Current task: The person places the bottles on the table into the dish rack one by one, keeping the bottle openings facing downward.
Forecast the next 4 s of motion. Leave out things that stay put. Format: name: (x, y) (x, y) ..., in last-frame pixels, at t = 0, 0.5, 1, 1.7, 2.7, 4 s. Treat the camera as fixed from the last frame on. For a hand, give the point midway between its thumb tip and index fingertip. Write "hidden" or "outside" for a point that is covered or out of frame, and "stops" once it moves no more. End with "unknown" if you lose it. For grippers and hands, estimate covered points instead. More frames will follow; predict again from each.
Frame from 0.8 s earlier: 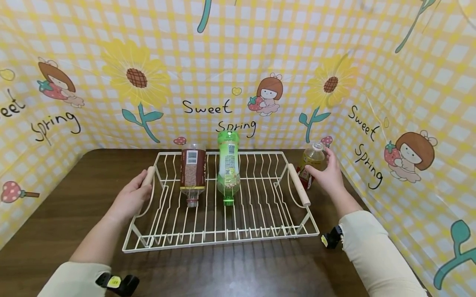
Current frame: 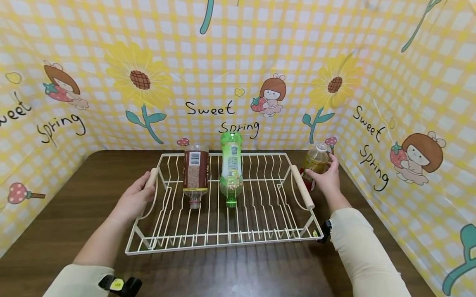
plastic bottle with red and yellow label: (315, 167) (314, 168) (318, 167) (317, 158) (284, 156) (243, 180)
left hand: (146, 178) (146, 178) (146, 178) (146, 178) (146, 178) (183, 164)
right hand: (311, 161) (310, 162) (313, 160) (312, 149) (278, 147) (234, 176)

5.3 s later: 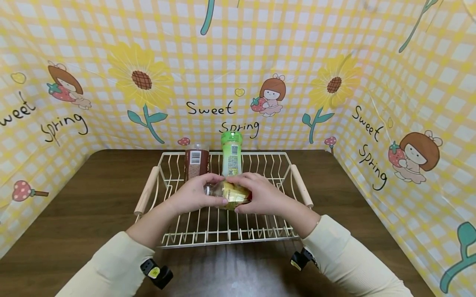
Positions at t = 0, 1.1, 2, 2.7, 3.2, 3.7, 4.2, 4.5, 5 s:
plastic bottle with red and yellow label: (234, 193) (228, 161) (231, 158) (233, 163) (241, 164) (253, 161) (260, 166) (263, 165) (265, 168)
left hand: (219, 188) (204, 165) (210, 167) (218, 175) (197, 167) (154, 167) (149, 172) stops
right hand: (223, 193) (246, 158) (243, 158) (240, 157) (247, 155) (256, 150) (259, 155) (262, 155) (263, 157)

